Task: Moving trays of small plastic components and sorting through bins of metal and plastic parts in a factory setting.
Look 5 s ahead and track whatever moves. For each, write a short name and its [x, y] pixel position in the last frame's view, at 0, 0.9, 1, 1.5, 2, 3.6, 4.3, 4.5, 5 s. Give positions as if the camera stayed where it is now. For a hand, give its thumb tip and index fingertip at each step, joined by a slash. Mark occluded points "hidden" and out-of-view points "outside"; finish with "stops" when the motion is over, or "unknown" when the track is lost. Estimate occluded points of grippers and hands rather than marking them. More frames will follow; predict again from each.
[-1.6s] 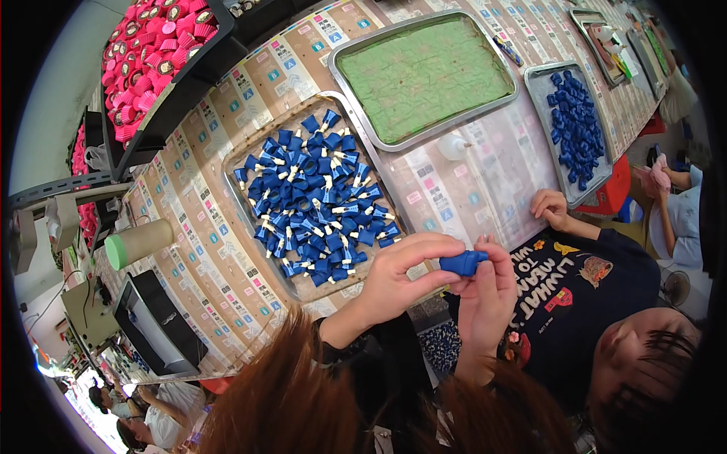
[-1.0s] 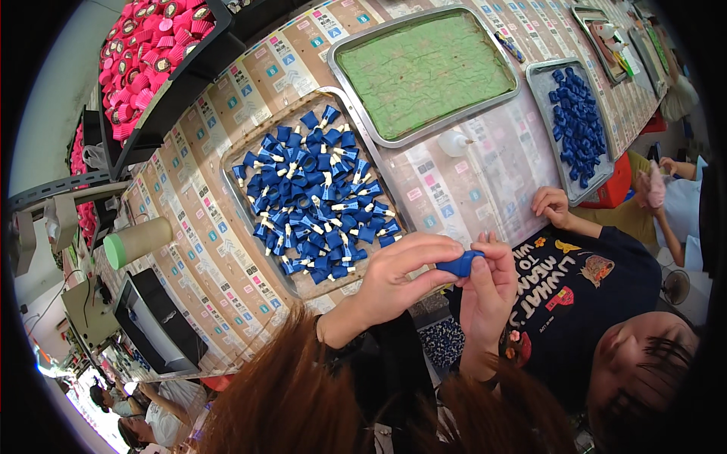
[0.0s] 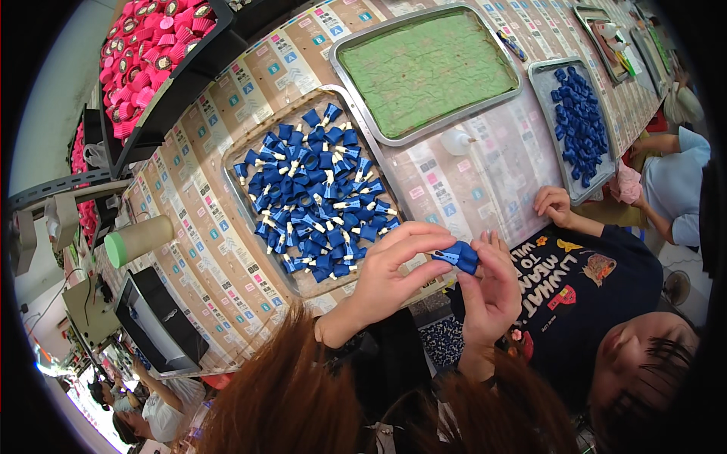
assembled blue plastic figure with white peg: [458, 257] [459, 266] [458, 267] [451, 266] [431, 271] [404, 324] [416, 325] [415, 327] [404, 343]
left hand: [442, 267]/[449, 240] [444, 279]/[452, 254] [443, 279]/[451, 255] [438, 275]/[442, 252] [421, 278]/[424, 262] [403, 326]/[417, 306] [424, 328]/[432, 311] [420, 328]/[427, 309] [410, 341]/[414, 326]
right hand: [456, 273]/[482, 246] [457, 278]/[475, 257] [456, 280]/[475, 260] [454, 277]/[468, 266] [438, 287]/[450, 275] [427, 379]/[426, 378] [376, 379]/[378, 381] [389, 378]/[389, 375] [424, 372]/[422, 371]

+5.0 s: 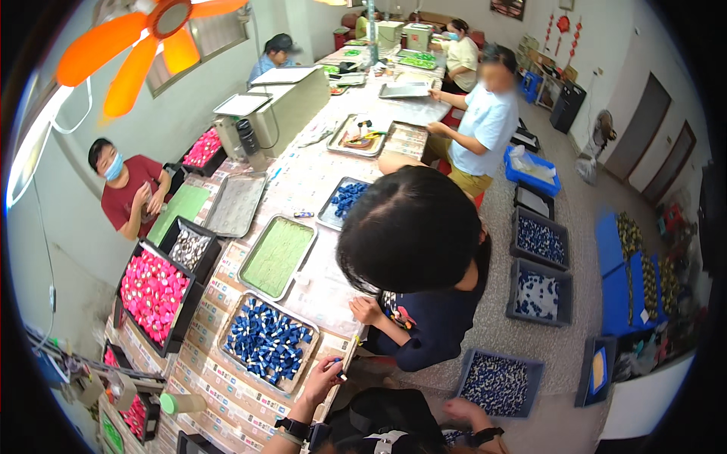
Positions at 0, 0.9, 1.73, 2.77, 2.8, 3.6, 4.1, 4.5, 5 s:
assembled blue plastic figure with white peg: [340, 369] [299, 376] [282, 338] [287, 324] [287, 324] [297, 304] [293, 305] [298, 302] [312, 297]
left hand: [337, 363]/[340, 358] [304, 365]/[319, 352] [300, 348]/[298, 343] [305, 336]/[302, 330] [306, 335]/[303, 329] [318, 320]/[315, 310] [311, 321]/[310, 306] [317, 313]/[317, 303] [323, 306]/[326, 299]
right hand: [444, 413]/[446, 415] [324, 376]/[317, 370] [309, 345]/[308, 340] [317, 334]/[315, 328] [317, 333]/[316, 327] [326, 319]/[325, 311] [324, 320]/[323, 312] [324, 317]/[327, 305] [338, 311]/[342, 303]

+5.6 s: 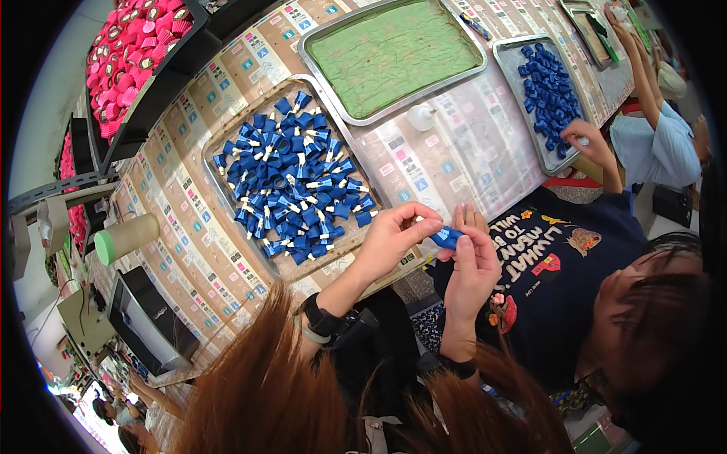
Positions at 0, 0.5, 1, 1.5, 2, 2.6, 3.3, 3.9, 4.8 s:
assembled blue plastic figure with white peg: [448, 237] [434, 236] [425, 236] [443, 181] [445, 163] stops
small translucent glue bottle: [421, 117] [421, 117] [421, 117] [421, 117] [421, 117] [431, 119] [438, 223] [441, 222] [437, 230]
blue plastic figure torso with white peg: hidden hidden hidden hidden hidden [351, 180] [367, 184] [369, 183] [379, 185]
left hand: [434, 221]/[439, 219] [424, 210]/[430, 223] [420, 210]/[426, 236] [351, 192]/[348, 181] [341, 197]/[338, 189] [351, 193]/[356, 169] [370, 196]/[372, 174] [375, 196]/[377, 176] [382, 199]/[381, 176]
right hand: [463, 238]/[462, 227] [438, 239]/[441, 229] [449, 228]/[438, 226] [458, 173]/[454, 173] [463, 152]/[470, 145] [420, 124]/[430, 111] [424, 231]/[444, 209] [422, 235]/[445, 213] [424, 237]/[457, 218]

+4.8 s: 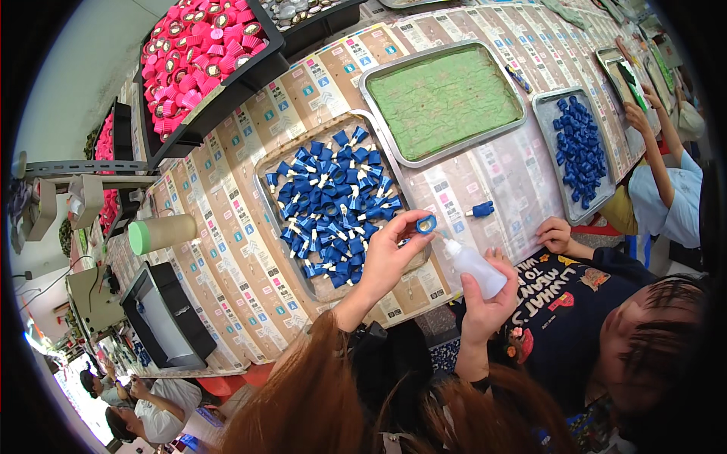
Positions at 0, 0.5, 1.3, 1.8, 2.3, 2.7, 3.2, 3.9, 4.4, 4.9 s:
small translucent glue bottle: [476, 269] [475, 271] [480, 270] [474, 274] [466, 278] [464, 277] [468, 218] [447, 178] stops
blue plastic figure torso with white peg: [426, 225] [429, 227] [422, 228] [416, 228] [415, 228] [418, 231] [413, 222] [409, 232] [413, 221] [430, 244]
blue plastic figure legs piece: hidden hidden hidden hidden hidden hidden hidden hidden [552, 168] [448, 255]
left hand: [427, 237]/[428, 217] [431, 239]/[430, 217] [420, 233]/[421, 215] [419, 233]/[417, 216] [420, 235]/[416, 214] [419, 237]/[420, 217] [416, 231]/[413, 212] [413, 240]/[413, 220] [412, 232]/[415, 210] [423, 250]/[426, 229]
right hand: [461, 275]/[491, 260] [460, 276]/[489, 260] [465, 272]/[493, 260] [462, 277]/[487, 267] [456, 281]/[480, 269] [454, 285]/[476, 268] [457, 225]/[476, 208] [561, 160]/[567, 162] [555, 172]/[552, 160] [460, 254]/[459, 248]

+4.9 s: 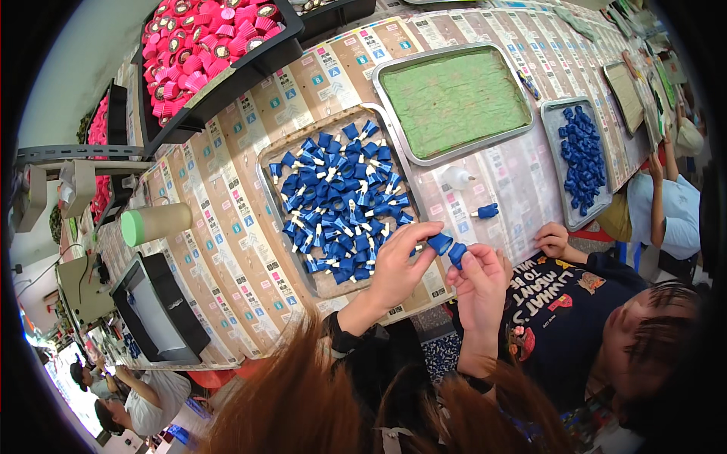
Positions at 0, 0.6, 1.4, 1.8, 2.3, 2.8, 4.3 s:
blue plastic figure torso with white peg: [440, 243] [448, 251] [456, 255] [459, 258] [457, 264] [458, 256] [462, 256]
blue plastic figure legs piece: [458, 254] [460, 261] [469, 260] [471, 262] [467, 269] [467, 266] [474, 262]
left hand: [432, 249]/[437, 228] [440, 253]/[444, 233] [449, 263]/[452, 244] [452, 267]/[457, 249] [447, 260]/[444, 248] [447, 241]/[455, 237] [454, 263]/[454, 241]
right hand: [469, 254]/[468, 248] [469, 257]/[469, 252] [467, 270]/[474, 254] [468, 270]/[473, 257] [472, 263]/[467, 256] [474, 263]/[472, 260] [479, 268]/[488, 254]

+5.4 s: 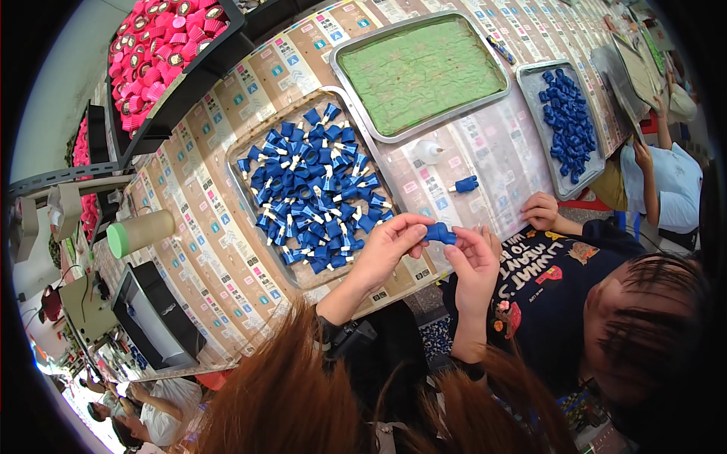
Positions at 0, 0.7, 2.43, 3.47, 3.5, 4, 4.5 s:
left hand: [424, 232]/[432, 224] [432, 236]/[432, 234] [345, 385]/[351, 384] [419, 335]/[422, 331] [418, 337]/[420, 333] [383, 380]/[383, 375] [342, 406]/[346, 401]
right hand: [450, 246]/[456, 230] [450, 245]/[452, 237] [304, 329]/[299, 314] [251, 425]/[250, 420] [250, 426]/[250, 421] outside/[277, 453] [251, 410]/[251, 408]

